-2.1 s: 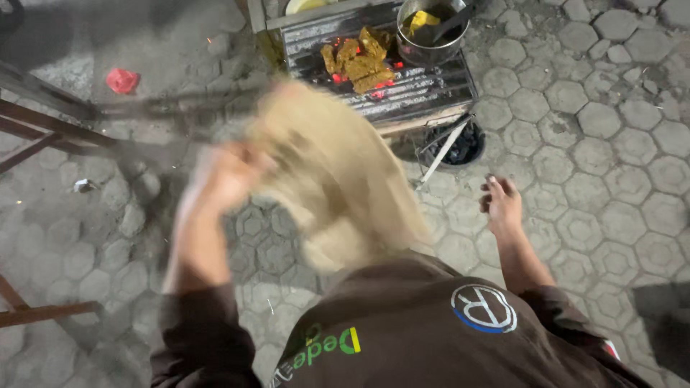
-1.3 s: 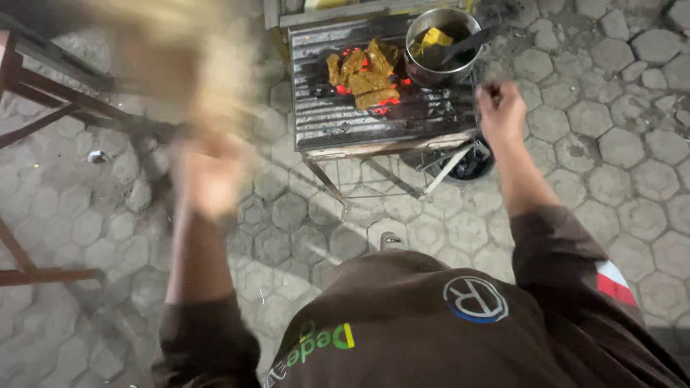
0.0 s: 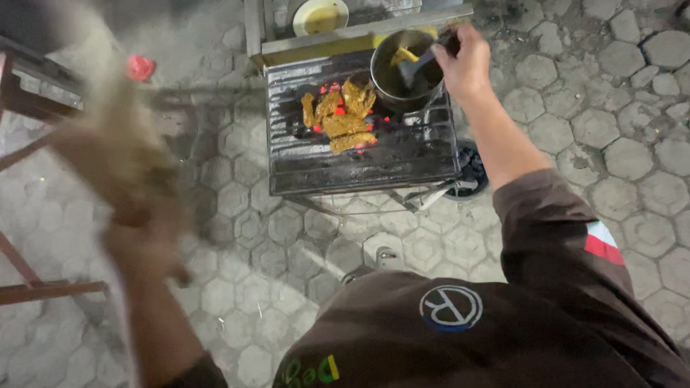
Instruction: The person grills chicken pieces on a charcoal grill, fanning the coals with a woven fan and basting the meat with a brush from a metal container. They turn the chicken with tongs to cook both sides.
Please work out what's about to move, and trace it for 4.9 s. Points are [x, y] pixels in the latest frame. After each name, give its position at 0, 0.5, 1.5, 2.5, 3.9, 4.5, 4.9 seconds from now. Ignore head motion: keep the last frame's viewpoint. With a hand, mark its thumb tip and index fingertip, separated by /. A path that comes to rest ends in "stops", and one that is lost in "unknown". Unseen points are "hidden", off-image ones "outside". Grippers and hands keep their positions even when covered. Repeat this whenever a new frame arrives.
woven bamboo fan: [113, 124] [277, 199] [254, 208] [239, 215] [230, 224] [191, 195] [258, 209]
black basting utensil: [426, 59] [412, 52] [406, 48] [422, 40] [404, 49] [412, 42] [401, 50]
yellow butter chunk: [404, 55] [403, 53] [386, 51] [363, 48] [392, 50] [391, 47] [390, 44]
left hand: [166, 202]/[160, 212] [225, 225]/[221, 212] [181, 233]/[184, 221] [129, 233]/[131, 225] [145, 235]/[149, 221] [164, 238]/[162, 228] [171, 234]/[171, 219]
right hand: [435, 50]/[446, 37] [412, 40]/[421, 30] [406, 35]/[416, 25] [428, 25]/[437, 19] [415, 35]/[421, 28] [419, 37]/[423, 30] [410, 36]/[416, 32]

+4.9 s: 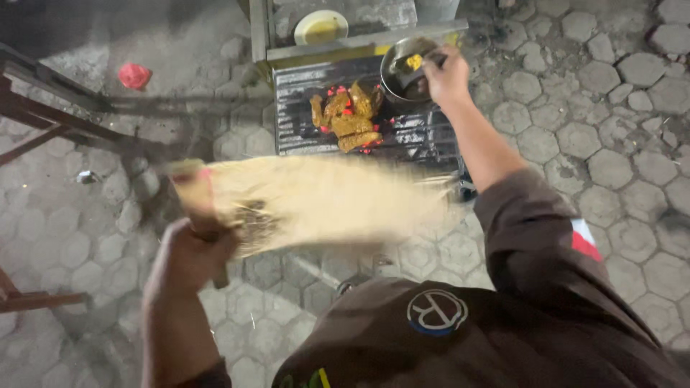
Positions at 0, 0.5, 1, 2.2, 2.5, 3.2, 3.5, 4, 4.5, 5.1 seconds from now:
woven bamboo fan: [307, 203] [188, 138] [289, 194] [62, 182] [158, 156] [239, 156] [245, 183] [205, 171] [289, 202] [324, 219]
black basting utensil: [423, 67] [423, 63] [435, 65] [436, 74] [436, 74] [426, 55] [455, 35] [447, 41] [447, 50] [441, 72]
yellow butter chunk: [414, 61] [413, 61] [419, 59] [415, 70] [415, 70] [428, 65] [430, 58] [407, 74] [402, 88] [402, 88]
left hand: [232, 223]/[231, 210] [190, 213]/[186, 207] [233, 227]/[226, 237] [146, 235]/[142, 224] [157, 232]/[161, 241] [232, 223]/[223, 222] [231, 224]/[226, 212] [227, 222]/[215, 212] [241, 227]/[235, 216] [229, 212]/[222, 204]
right hand: [431, 55]/[436, 52] [431, 41]/[442, 33] [446, 48]/[452, 43] [459, 174]/[464, 170] [427, 113]/[429, 97] [421, 51]/[431, 36] [459, 31]/[466, 19] [449, 33]/[457, 24] [456, 40]/[471, 29] [454, 188]/[469, 167]

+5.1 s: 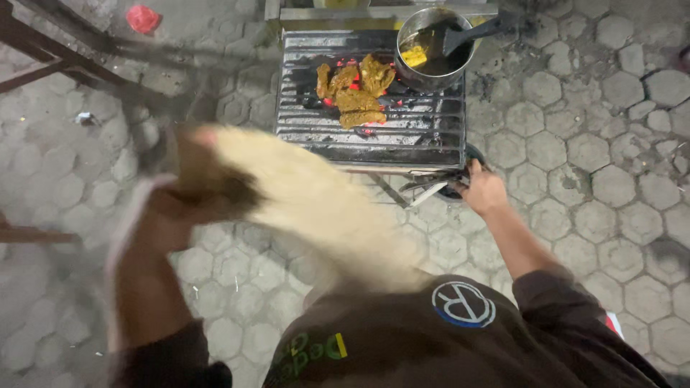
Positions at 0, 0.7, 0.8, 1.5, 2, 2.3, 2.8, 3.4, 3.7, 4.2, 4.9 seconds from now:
woven bamboo fan: [302, 199] [231, 163] [116, 61] [122, 54] [278, 157] [211, 113] [221, 144] [170, 105] [173, 95] [229, 136] [172, 122]
metal tongs: [433, 181] [538, 269] [591, 293] [449, 199] [427, 154] [392, 133] [396, 145] [405, 143] [413, 145] [377, 142] [388, 113]
broad marinated chicken piece: [359, 108] [359, 108] [359, 108] [359, 108] [357, 115] [355, 120] [345, 132] [358, 124] [361, 124] [332, 133] [332, 133]
left hand: [195, 178]/[190, 168] [162, 150]/[154, 146] [130, 125]/[123, 123] [161, 122]/[153, 117] [197, 172]/[201, 159] [190, 155]/[193, 149] [178, 154]/[174, 147] [135, 156]/[125, 139] [160, 148]/[149, 135] [169, 146]/[164, 137] [100, 136]/[92, 123]
right hand: [451, 186]/[471, 166] [546, 272]/[543, 274] [567, 298]/[562, 296] [443, 216]/[436, 228] [436, 175]/[435, 145] [428, 158]/[420, 134] [430, 168]/[422, 143] [415, 171]/[417, 175] [422, 165]/[424, 176] [388, 175]/[404, 151] [319, 99]/[333, 80]

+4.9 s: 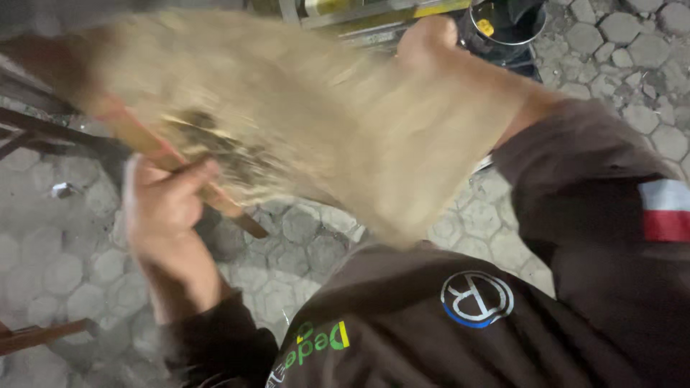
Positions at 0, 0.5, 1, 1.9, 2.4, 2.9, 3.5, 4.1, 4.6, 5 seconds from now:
woven bamboo fan: [291, 119] [198, 22] [335, 48] [273, 22] [279, 25] [243, 28] [247, 29] outside [331, 60] [279, 28]
metal tongs: [468, 70] [471, 47] [442, 116] [444, 107] [490, 92] [485, 80] [479, 100] [505, 114] [491, 86] [479, 63]
marinated chicken wing: [419, 54] [417, 47] [413, 40] stops
marinated chicken piece: [463, 55] [463, 55] [463, 55] [463, 55] [475, 66] [452, 48] [469, 48] [461, 18] stops
left hand: [213, 155]/[199, 140] [162, 93]/[144, 79] [319, 95]/[313, 94] [257, 86]/[250, 70] [260, 86]/[252, 70] [231, 98]/[224, 84] [229, 100]/[221, 85] [233, 69]/[227, 59] [253, 75]/[240, 69] [233, 85]/[226, 70]
right hand: [403, 69]/[415, 44] [495, 73]/[504, 66] [452, 164]/[462, 143] [449, 155]/[466, 137] [494, 125]/[506, 128] [510, 92]/[529, 107] [493, 134]/[492, 136] [518, 149]/[526, 159] [520, 119]/[523, 122] [508, 84]/[513, 64]

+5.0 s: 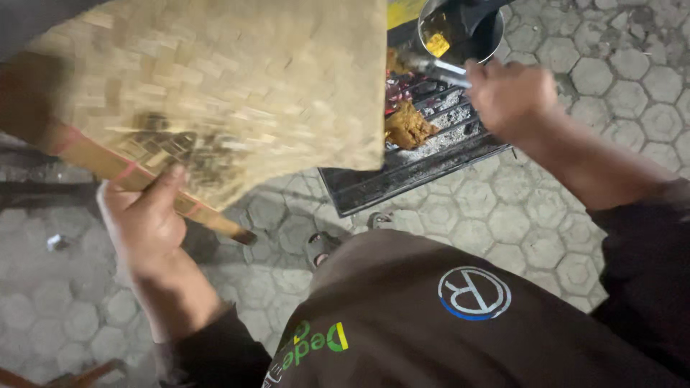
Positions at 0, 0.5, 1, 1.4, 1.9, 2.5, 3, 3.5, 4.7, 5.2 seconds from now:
woven bamboo fan: [216, 92] [136, 97] [179, 96] [213, 87] [233, 59] [337, 100] outside [371, 112] [297, 105] [370, 142]
metal tongs: [444, 72] [480, 85] [470, 96] [489, 147] [461, 119] [483, 144] [561, 103] [652, 96] [495, 140] hidden
broad marinated chicken piece: [409, 126] [409, 126] [409, 126] [409, 126] [407, 104] [437, 88] [457, 78] stops
left hand: [179, 164]/[169, 150] [153, 171]/[143, 154] [193, 163]/[183, 143] [191, 153]/[179, 130] [209, 114]/[196, 110] [245, 125]/[235, 117] [251, 84]/[243, 85] [323, 124]/[318, 108] [307, 178]/[297, 170] [354, 103]/[336, 96]
right hand: [476, 94]/[481, 69] [510, 114]/[513, 106] [494, 123]/[508, 109] [522, 168]/[532, 170] [483, 144]/[491, 150] [486, 150]/[485, 152] [565, 142]/[575, 133] [669, 126]/[689, 97] [517, 128]/[519, 123] [508, 118]/[507, 108]

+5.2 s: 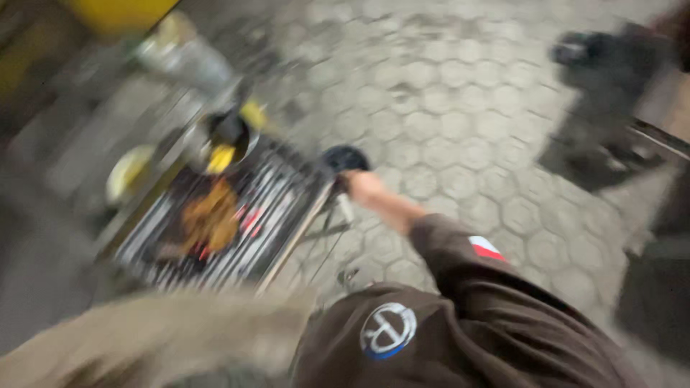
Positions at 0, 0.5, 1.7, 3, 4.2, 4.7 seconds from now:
woven bamboo fan: [172, 339] hidden outside outside [59, 328] [115, 310]
black basting utensil: [234, 111] [234, 111] [225, 120] [227, 141] [239, 121] [235, 123]
yellow butter chunk: [220, 158] [220, 158] hidden [219, 129] [229, 137] [227, 137]
right hand: [341, 187]/[337, 179] [350, 192]/[350, 174] [220, 117]/[222, 109] [224, 159]/[222, 156] [227, 114]/[232, 106] [228, 121]/[234, 112]

